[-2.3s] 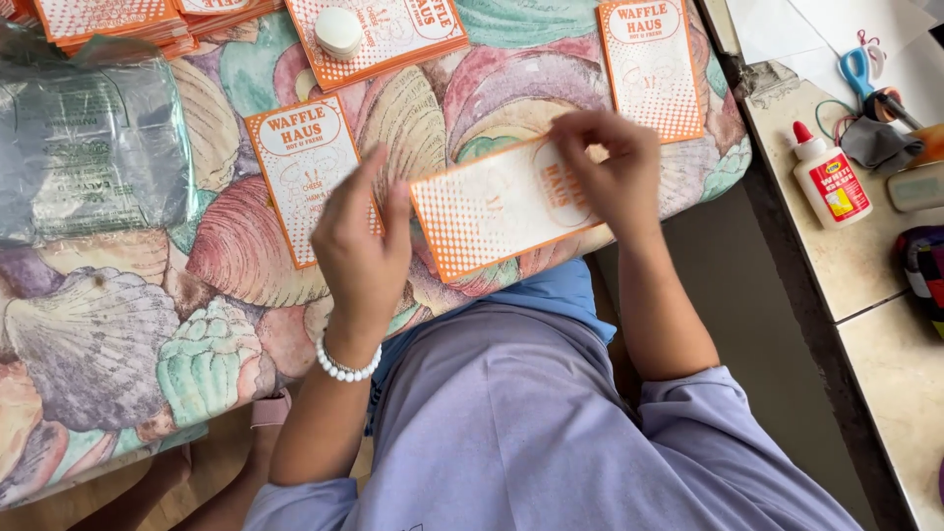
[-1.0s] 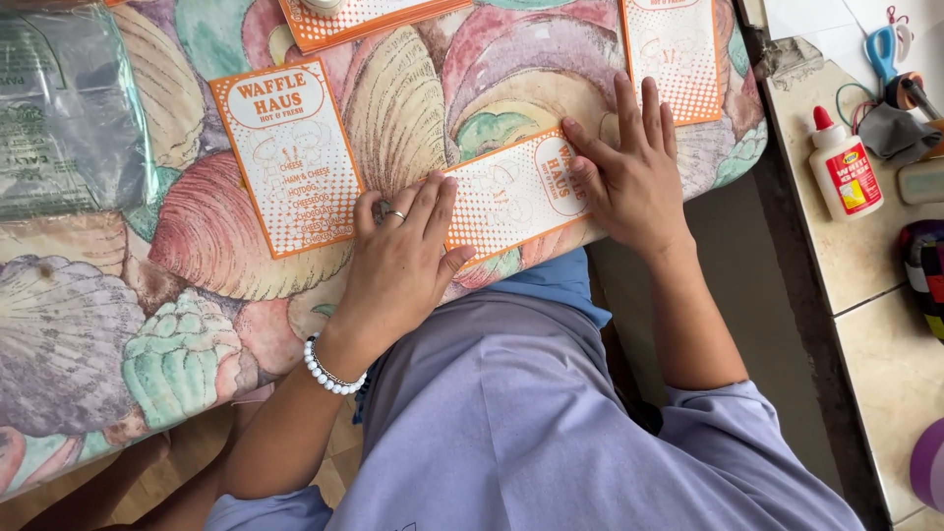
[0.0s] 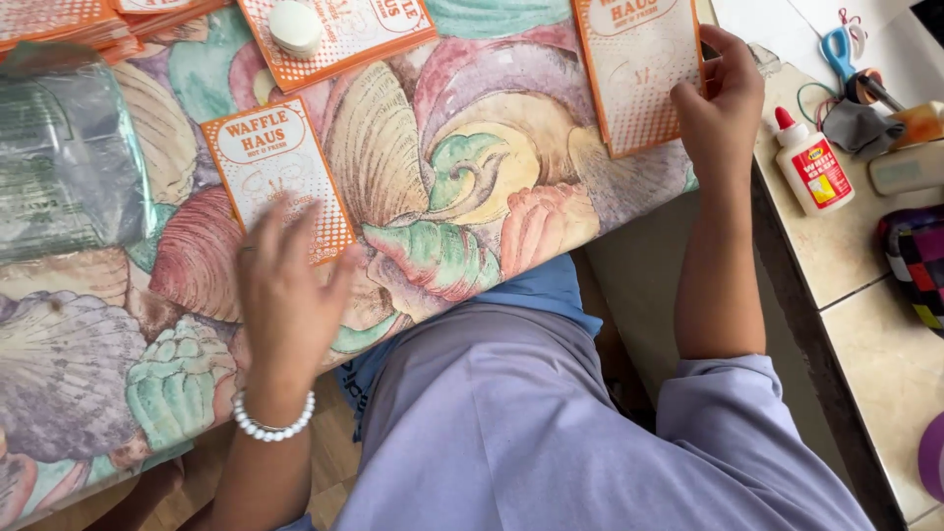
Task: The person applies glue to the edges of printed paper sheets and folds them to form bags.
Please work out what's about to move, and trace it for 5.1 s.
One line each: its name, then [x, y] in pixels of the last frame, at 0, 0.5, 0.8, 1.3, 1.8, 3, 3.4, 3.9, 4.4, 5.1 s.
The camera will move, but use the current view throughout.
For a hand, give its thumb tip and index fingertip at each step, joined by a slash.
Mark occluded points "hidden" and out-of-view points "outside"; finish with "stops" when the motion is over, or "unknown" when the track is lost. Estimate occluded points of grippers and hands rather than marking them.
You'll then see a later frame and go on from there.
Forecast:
orange and white Waffle Haus paper bag: [277, 180] [277, 180] [277, 180] [306, 180] [421, 132] [471, 124] [462, 127] [461, 122] [457, 115] [459, 112]
white glue bottle with red tip: [813, 165] [813, 165] [813, 165] [813, 165] [813, 165] [813, 165] [813, 165] [807, 174] outside [555, 184]
left hand: [357, 243]/[318, 206] [397, 263]/[346, 214] [350, 249]/[256, 210] [367, 261]/[307, 217] [291, 213]/[250, 158] [456, 197]/[469, 142] [436, 193]/[448, 141] [425, 199]/[423, 130] [429, 192]/[414, 117] [429, 204]/[439, 154]
right hand: [689, 95]/[704, 26] [438, 230]/[450, 178] [360, 270]/[357, 211] [359, 245]/[357, 196] [509, 150]/[513, 135] [552, 211]/[550, 164] [761, 211]/[830, 154] [806, 184]/[829, 157] outside [523, 190]/[547, 156]

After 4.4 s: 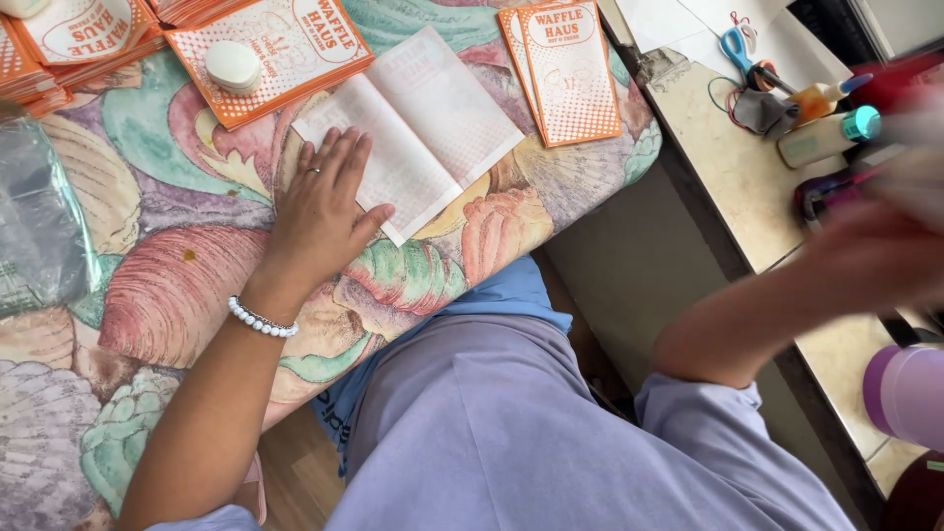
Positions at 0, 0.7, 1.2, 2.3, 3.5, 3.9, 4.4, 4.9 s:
white glue bottle with red tip: [912, 170] [478, 187] [460, 201] [519, 176] [546, 149] [543, 150] [470, 194] [436, 188]
left hand: [392, 209]/[369, 138] [393, 221]/[398, 171] [399, 226]/[399, 176] [434, 265]/[435, 247] outside [329, 204]/[348, 186] [392, 223]/[387, 185] [404, 230]/[387, 186]
right hand: outside [483, 195]/[501, 162] [481, 211]/[502, 197] [558, 169]/[561, 162] [569, 150]/[575, 138] [570, 156]/[567, 165] [480, 199]/[494, 195] [461, 184]/[477, 197]

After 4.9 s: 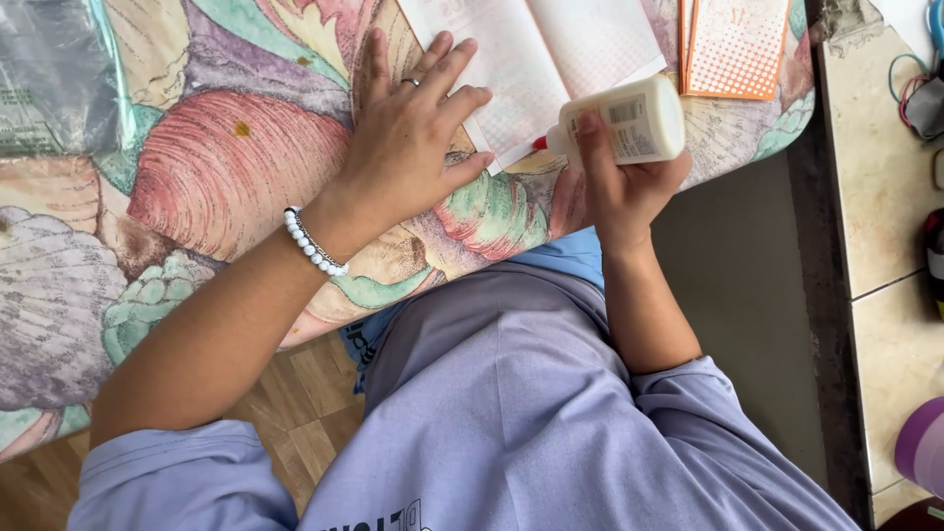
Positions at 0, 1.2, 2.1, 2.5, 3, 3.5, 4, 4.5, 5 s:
orange and white Waffle Haus paper bag: [538, 44] [541, 45] [544, 51] [543, 49] [550, 51] [545, 51] [540, 53] [483, 41] [476, 61]
white glue bottle with red tip: [619, 125] [599, 127] [612, 128] [599, 140] [609, 129] [639, 115] [789, 97] [762, 113] [597, 155]
left hand: [493, 158]/[487, 98] [496, 154]/[488, 94] [496, 157]/[486, 96] [496, 157]/[485, 95] [494, 151]/[486, 93] [496, 154]/[488, 93] [486, 110]/[487, 9] [453, 149]/[505, 115] [474, 164]/[491, 136]
right hand: [588, 118]/[597, 139] [568, 120]/[583, 139] [583, 118]/[598, 141] [570, 129]/[585, 150] [579, 120]/[595, 144] [616, 101]/[626, 121] [779, 84]/[825, 69] [752, 95]/[823, 56] [565, 150]/[580, 156]

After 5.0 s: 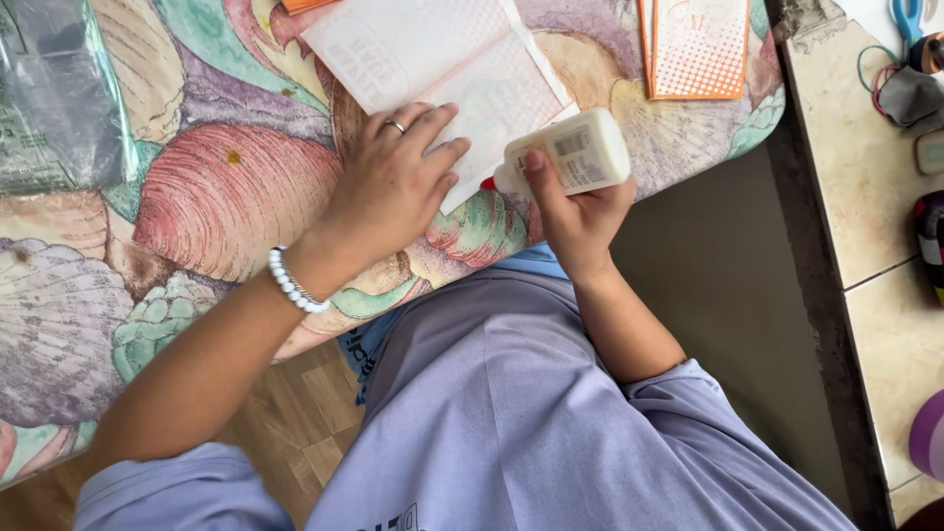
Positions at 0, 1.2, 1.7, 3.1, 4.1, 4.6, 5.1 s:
orange and white Waffle Haus paper bag: [447, 77] [449, 79] [444, 79] [444, 75] [451, 77] [505, 119] [506, 121]
white glue bottle with red tip: [565, 158] [522, 172] [544, 157] [654, 88] [875, 131] [885, 147] [912, 162]
left hand: [451, 173]/[465, 146] [443, 194]/[458, 147] [443, 193]/[459, 147] [442, 192]/[458, 146] [398, 107]/[302, 18] [436, 150]/[423, 108] [468, 111]/[440, 35]
right hand: [533, 154]/[549, 160] [502, 167]/[518, 177] [527, 154]/[542, 157] [646, 75]/[654, 91] [890, 133]/[888, 130] [909, 141]/[905, 175] [924, 115]/outside

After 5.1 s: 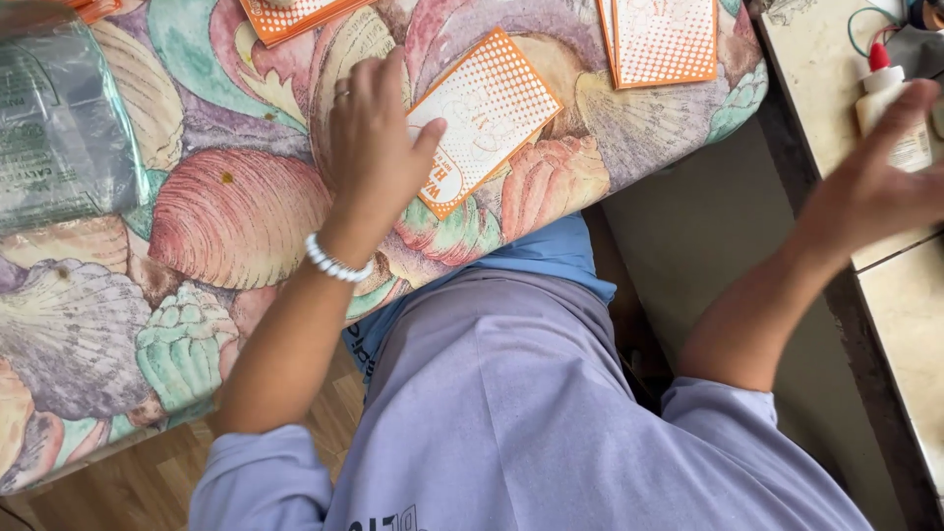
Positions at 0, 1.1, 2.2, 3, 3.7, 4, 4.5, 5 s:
orange and white Waffle Haus paper bag: [475, 125] [489, 199] [469, 158] [442, 164] [462, 159] [473, 164] [459, 159] [472, 165]
left hand: [438, 119]/[403, 52] [425, 176]/[413, 168] [346, 154]/[353, 160] [306, 136]/[329, 135] [345, 142]/[341, 132] [349, 142]/[339, 133] [336, 141]/[327, 133] [420, 216]/[411, 158]
right hand: [901, 76]/[935, 93] [531, 166]/[670, 35] [517, 86]/[524, 95] [492, 196]/[551, 42] [574, 117]/[644, 38] [583, 112]/[677, 22] [556, 99]/[609, 24] [509, 102]/[505, 84]

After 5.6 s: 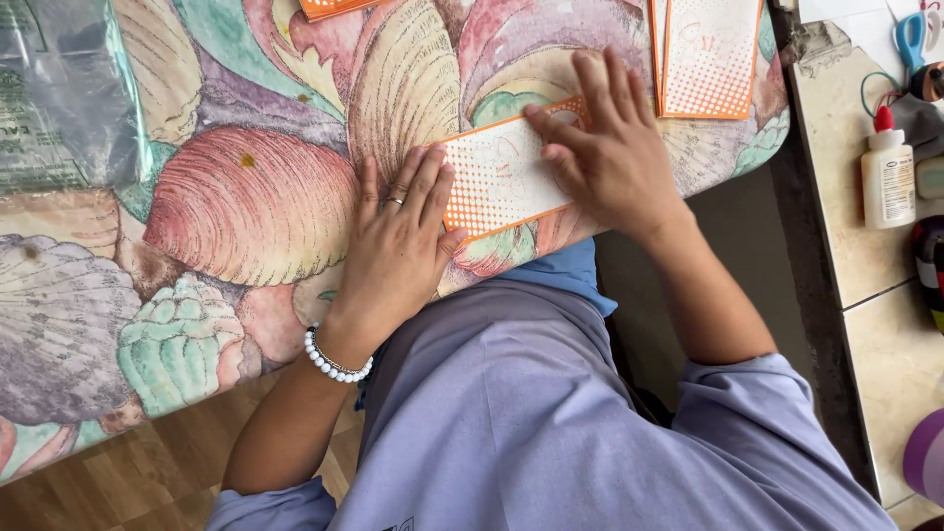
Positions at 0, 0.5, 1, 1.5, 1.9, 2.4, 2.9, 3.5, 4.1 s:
orange and white Waffle Haus paper bag: [510, 173] [550, 199] [708, 77] [697, 15] [685, 22] outside outside outside outside
stack of Waffle Haus paper bags: [702, 47] [702, 47] [702, 47] [702, 47] [708, 38] outside outside outside outside
left hand: [468, 229]/[452, 165] [511, 238]/[497, 194] [614, 117]/[592, 74] outside outside outside outside outside outside
right hand: [541, 157]/[525, 108] [603, 208]/[679, 161] [747, 91]/[848, 15] [734, 5]/outside [703, 14]/outside [699, 2]/outside [677, 7]/outside outside outside

